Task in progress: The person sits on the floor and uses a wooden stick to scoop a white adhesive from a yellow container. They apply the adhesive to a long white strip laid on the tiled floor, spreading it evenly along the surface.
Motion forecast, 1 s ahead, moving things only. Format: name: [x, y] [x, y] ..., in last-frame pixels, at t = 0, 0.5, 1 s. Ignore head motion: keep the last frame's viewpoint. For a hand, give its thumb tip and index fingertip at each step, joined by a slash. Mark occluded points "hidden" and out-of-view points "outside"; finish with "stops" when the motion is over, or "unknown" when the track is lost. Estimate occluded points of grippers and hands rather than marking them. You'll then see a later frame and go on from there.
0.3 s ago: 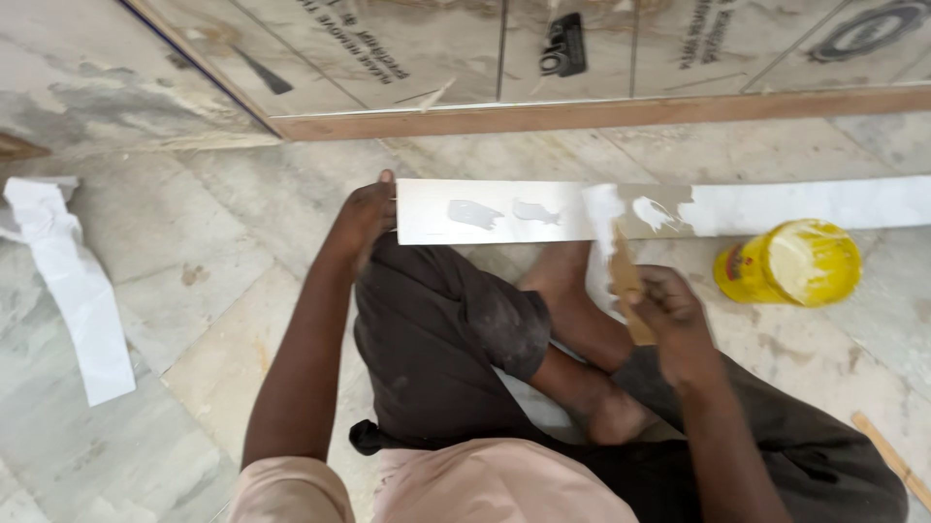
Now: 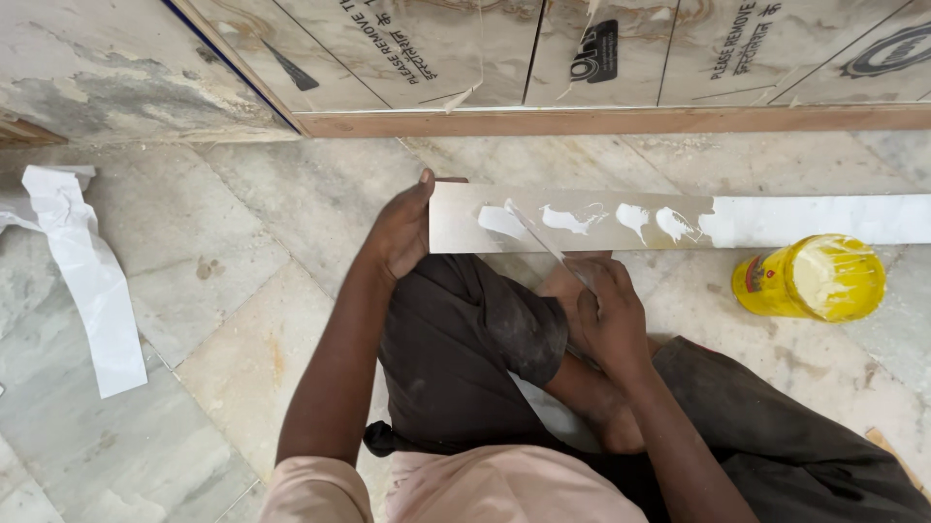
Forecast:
wooden spreading stick: [554, 251] [582, 262] [626, 264]
left hand: [428, 170]/[465, 187] [439, 173]/[469, 186] [457, 183]/[450, 168]
right hand: [587, 290]/[571, 261] [589, 302]/[587, 275] [647, 309]/[642, 285]

